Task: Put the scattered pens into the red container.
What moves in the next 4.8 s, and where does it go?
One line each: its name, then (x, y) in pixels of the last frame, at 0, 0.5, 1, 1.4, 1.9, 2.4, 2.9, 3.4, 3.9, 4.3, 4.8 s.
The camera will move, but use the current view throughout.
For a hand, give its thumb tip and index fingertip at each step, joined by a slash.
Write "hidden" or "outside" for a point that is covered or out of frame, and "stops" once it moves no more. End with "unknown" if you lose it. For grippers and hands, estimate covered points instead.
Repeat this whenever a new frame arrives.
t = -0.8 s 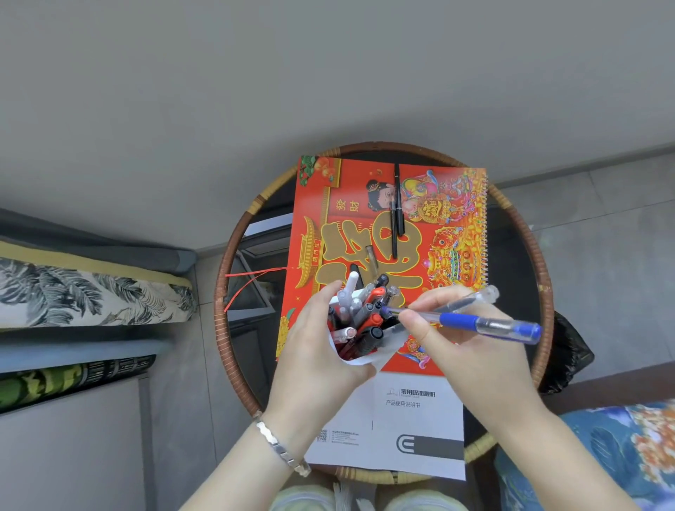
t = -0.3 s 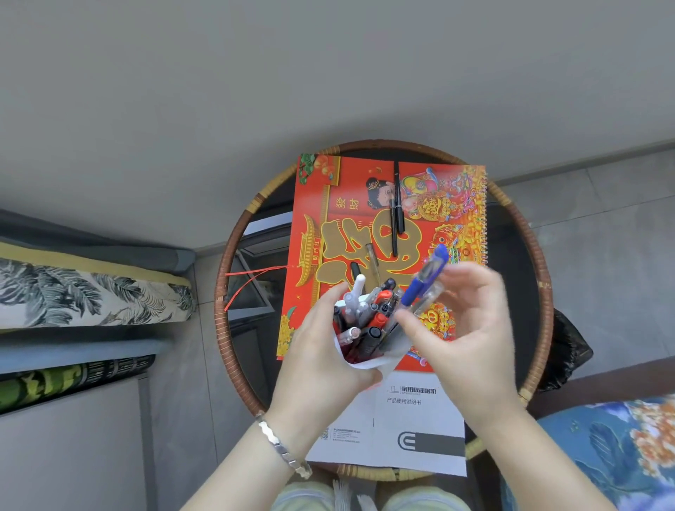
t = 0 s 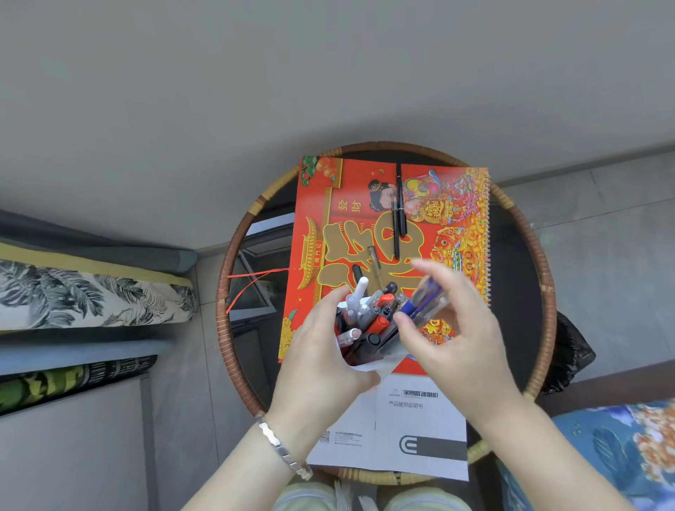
translucent pen holder with red base: (369, 339) (351, 320) (302, 310) (312, 324) (316, 337) (358, 338) (378, 341) (382, 331) (351, 290) (334, 277) (347, 281)
blue pen and clear pen pair: (413, 311) (360, 299) (320, 290) (329, 303) (332, 318) (378, 311) (395, 311) (411, 311) (364, 281) (344, 268) (356, 265)
brown pen and black-capped pen pair: (368, 268) (368, 268) (364, 276) (391, 296) (399, 290) (418, 327) (429, 304) (422, 318) hidden hidden hidden
long black pen: (401, 200) (401, 200) (401, 200) (401, 200) (401, 200) (401, 200) (401, 200) (401, 200) (401, 200) (403, 197) (430, 208)
black pencil with clear cap: (397, 230) (397, 230) (397, 230) (397, 230) (397, 230) (397, 230) (397, 230) (397, 230) (397, 230) (399, 221) (418, 268)
left hand: (386, 378)/(361, 289) (370, 348)/(345, 273) (326, 313)/(288, 257) (339, 328)/(297, 268) (344, 349)/(300, 283) (383, 355)/(350, 286) (399, 365)/(363, 283) (410, 358)/(376, 283) (388, 305)/(346, 245) (370, 293)/(325, 236) (376, 295)/(340, 241)
right hand: (396, 309)/(395, 263) (356, 325)/(359, 277) (356, 293)/(377, 276) (397, 314)/(405, 316) (385, 292)/(385, 293) (388, 339)/(380, 331) (396, 312)/(464, 247) (404, 320)/(392, 294) (408, 229)/(397, 215) (396, 234)/(411, 221) (418, 259)/(404, 255)

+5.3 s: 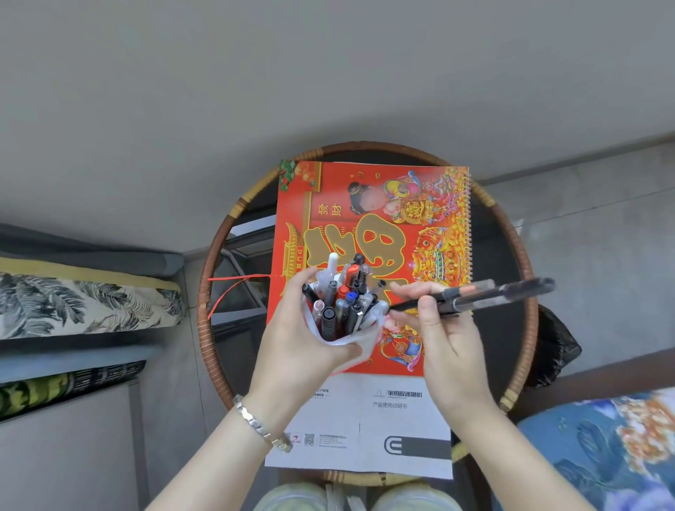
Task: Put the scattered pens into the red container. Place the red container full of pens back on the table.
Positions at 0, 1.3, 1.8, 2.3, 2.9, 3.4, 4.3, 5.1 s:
translucent pen holder with red base: (345, 325) (339, 350) (341, 354) (350, 346) (321, 343) (352, 334) (353, 351) (384, 247)
blue pen and clear pen pair: (351, 300) (348, 317) (343, 307) (353, 295) (328, 291) (340, 294) (371, 302) (394, 246)
long black pen: (490, 297) (508, 386) (489, 371) (420, 352) (387, 326) (357, 327) (356, 330) hidden
black pencil with clear cap: (443, 295) (431, 324) (420, 308) (386, 289) (353, 287) (422, 301) (387, 298) hidden
left hand: (376, 344)/(339, 278) (373, 369)/(339, 300) (370, 367)/(335, 291) (383, 350)/(345, 293) (345, 344)/(305, 283) (376, 354)/(340, 269) (392, 368)/(356, 287) (403, 281)/(379, 211)
right hand: (422, 295)/(400, 295) (416, 320)/(390, 309) (397, 301)/(378, 283) (405, 298)/(396, 259) (423, 345)/(388, 326) (367, 329)/(367, 311) (396, 299)/(391, 293) (412, 260)/(401, 242)

